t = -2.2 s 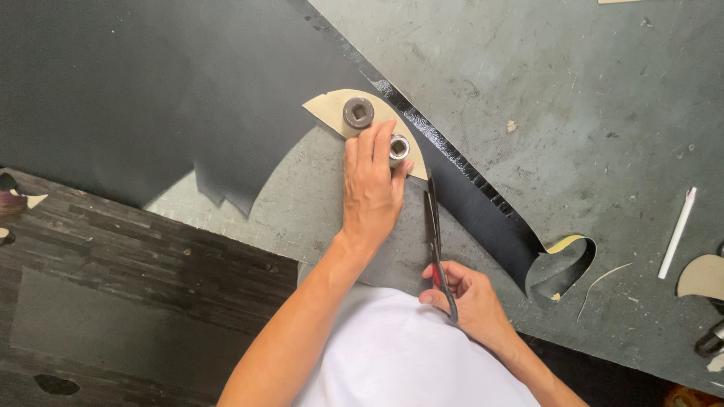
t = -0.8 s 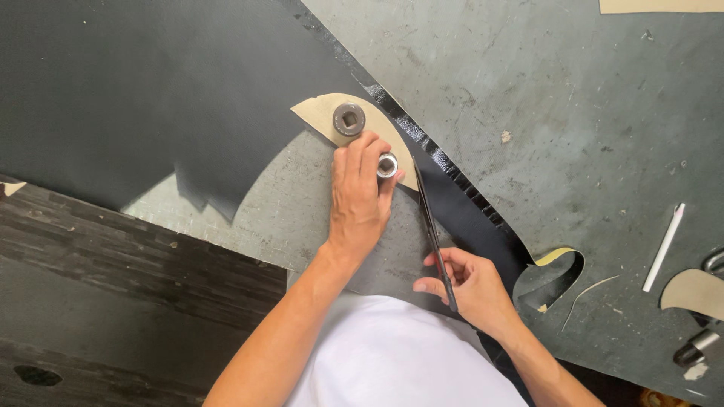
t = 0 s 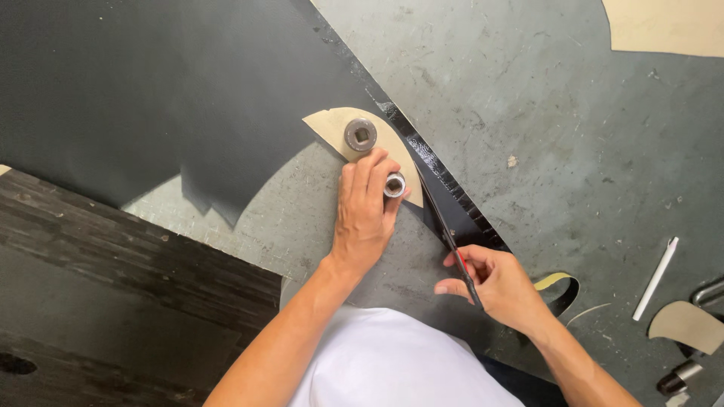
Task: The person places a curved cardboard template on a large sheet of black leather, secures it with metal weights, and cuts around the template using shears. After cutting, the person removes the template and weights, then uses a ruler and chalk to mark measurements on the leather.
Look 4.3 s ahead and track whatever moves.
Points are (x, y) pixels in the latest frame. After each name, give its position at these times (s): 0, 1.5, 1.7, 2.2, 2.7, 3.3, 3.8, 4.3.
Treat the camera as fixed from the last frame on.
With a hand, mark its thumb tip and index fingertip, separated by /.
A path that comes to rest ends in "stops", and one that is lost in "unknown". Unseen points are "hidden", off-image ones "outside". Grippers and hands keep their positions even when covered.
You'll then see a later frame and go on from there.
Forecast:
red and black handled shears: (449, 240) (454, 210) (455, 206) (460, 192) (465, 172) (457, 146) (459, 130) (457, 114)
left hand: (407, 191)/(395, 164) (407, 194)/(395, 165) (406, 208)/(380, 169) (375, 158)/(345, 109) (373, 158)/(354, 122) (374, 161)/(347, 129) (376, 165)/(347, 130) (375, 168)/(347, 131)
right hand: (436, 288)/(447, 271) (450, 258)/(456, 241) (453, 256)/(458, 237) (458, 240)/(466, 223) (467, 219)/(478, 199) (470, 195)/(484, 167) (486, 174)/(496, 151) (488, 155)/(489, 127)

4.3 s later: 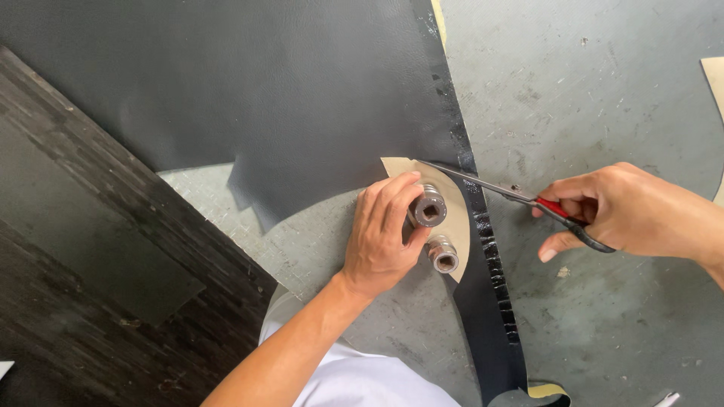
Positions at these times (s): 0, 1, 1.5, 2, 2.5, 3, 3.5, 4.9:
red and black handled shears: (525, 199) (534, 157) (524, 193) (501, 229) (511, 179) (516, 168) (507, 175) (511, 327)
left hand: (427, 224)/(421, 186) (425, 224)/(420, 187) (428, 222)/(421, 186) (428, 223)/(421, 186) (428, 222)/(421, 188) (427, 223)/(420, 187) (428, 222)/(420, 187) (454, 257)/(471, 235)
right hand: (542, 256)/(550, 223) (585, 203)/(567, 172) (557, 248)/(555, 221) (527, 280)/(515, 266) (542, 233)/(539, 203) (550, 219)/(544, 183) (545, 230)/(552, 196) (510, 384)/(511, 353)

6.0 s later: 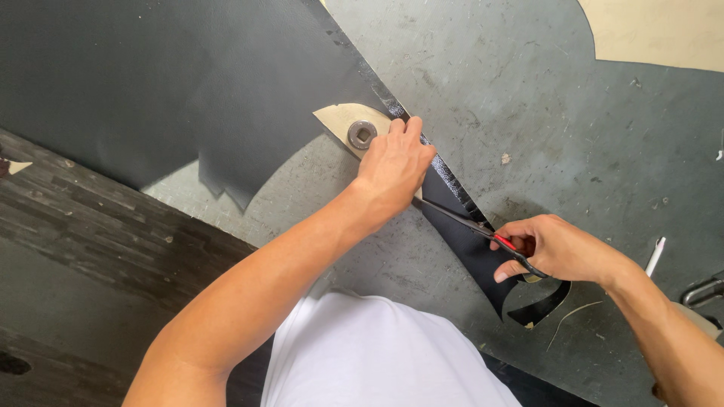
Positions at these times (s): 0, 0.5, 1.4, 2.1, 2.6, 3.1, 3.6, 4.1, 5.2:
red and black handled shears: (489, 233) (462, 265) (427, 283) (415, 269) (418, 269) (421, 270) (455, 267) (492, 235) (491, 235)
left hand: (413, 171)/(415, 164) (397, 175)/(417, 159) (405, 172)/(420, 162) (398, 176)/(411, 168) (397, 177)/(413, 168) (398, 176)/(413, 169) (396, 180)/(408, 172) (412, 174)/(417, 158) (414, 173)/(420, 150)
right hand: (489, 280)/(500, 255) (463, 313)/(460, 300) (416, 330)/(417, 315) (388, 308)/(401, 298) (388, 308)/(407, 300) (399, 313)/(407, 302) (451, 317)/(451, 297) (500, 279)/(498, 257) (496, 281)/(498, 258)

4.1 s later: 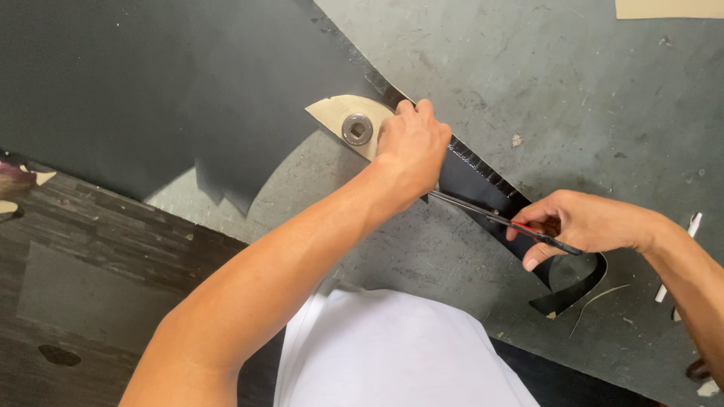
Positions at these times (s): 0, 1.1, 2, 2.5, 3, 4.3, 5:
red and black handled shears: (506, 222) (504, 222) (503, 226) (493, 226) (485, 224) (483, 237) (438, 207)
left hand: (417, 162)/(422, 144) (419, 161)/(425, 135) (420, 159)/(424, 136) (418, 160)/(425, 136) (421, 159)/(426, 134) (437, 180)/(415, 148) (357, 146)/(381, 104)
right hand: (515, 269)/(513, 244) (511, 270)/(513, 244) (507, 273)/(516, 252) (498, 274)/(507, 255) (488, 272)/(498, 252) (466, 266)/(475, 249) (449, 261)/(458, 242)

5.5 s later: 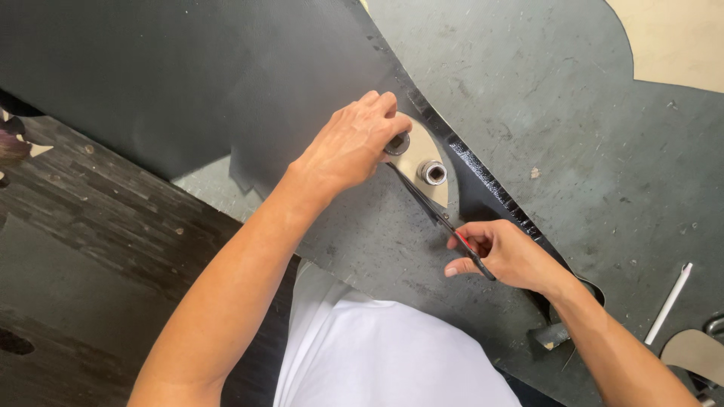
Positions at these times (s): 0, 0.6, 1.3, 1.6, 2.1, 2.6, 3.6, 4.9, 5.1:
red and black handled shears: (446, 223) (438, 216) (428, 206) (421, 200) (414, 195) (404, 189) (350, 184) (356, 144) (376, 125)
left hand: (383, 155)/(402, 131) (373, 130)/(406, 110) (366, 109)/(402, 102) (369, 107)/(402, 103) (368, 110)/(401, 103) (372, 105)/(402, 104) (328, 121)/(330, 67) (314, 97)/(321, 59) (315, 97)/(322, 60)
right hand: (446, 275)/(457, 258) (434, 264)/(447, 249) (424, 253)/(436, 239) (415, 247)/(431, 233) (406, 240)/(425, 228) (392, 237)/(413, 224) (311, 218)/(335, 218) (324, 138)/(318, 166) (334, 120)/(337, 148)

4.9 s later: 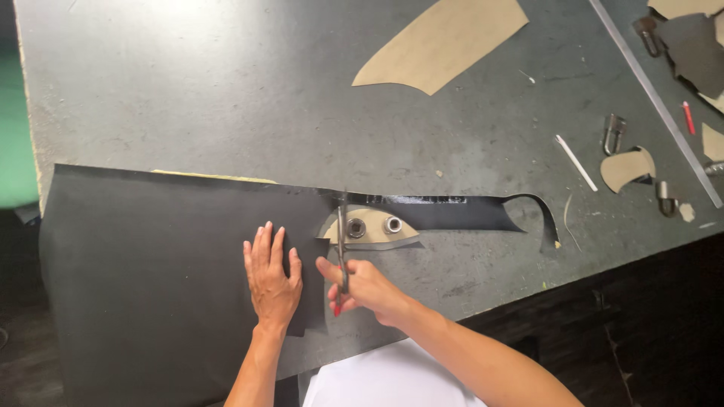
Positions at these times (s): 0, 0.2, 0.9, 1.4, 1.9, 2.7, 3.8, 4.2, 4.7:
red and black handled shears: (342, 251) (342, 233) (509, 303) (507, 309) (362, 265) (476, 190) (507, 199) stops
large black leather sheet: (175, 283) (175, 283) (175, 283) (175, 283) (175, 283) (190, 296) (248, 298) (248, 263) (293, 228)
curved cardboard template: (372, 228) (372, 228) (372, 228) (372, 228) (372, 228) (372, 228) (434, 238) (483, 224) (510, 227)
long black leather strip with curled end: (464, 213) (464, 213) (513, 250) hidden hidden hidden hidden hidden hidden
thin black leather sliver: (385, 249) (385, 249) (385, 249) (385, 249) (338, 332) hidden hidden hidden hidden
left hand: (293, 251)/(280, 230) (293, 251)/(280, 229) (356, 245)/(340, 214) (369, 298)/(363, 265) (309, 367)/(311, 356) (244, 294)/(197, 299) (292, 281)/(245, 295) (297, 213)/(246, 223) (305, 283)/(278, 264)
right hand: (323, 264)/(330, 284) (318, 251)/(332, 264) (497, 301)/(489, 312) (477, 318)/(474, 319) (358, 299)/(370, 292) (463, 214)/(469, 216) (422, 229)/(428, 216) (484, 218)/(491, 198) (506, 218)/(514, 204)

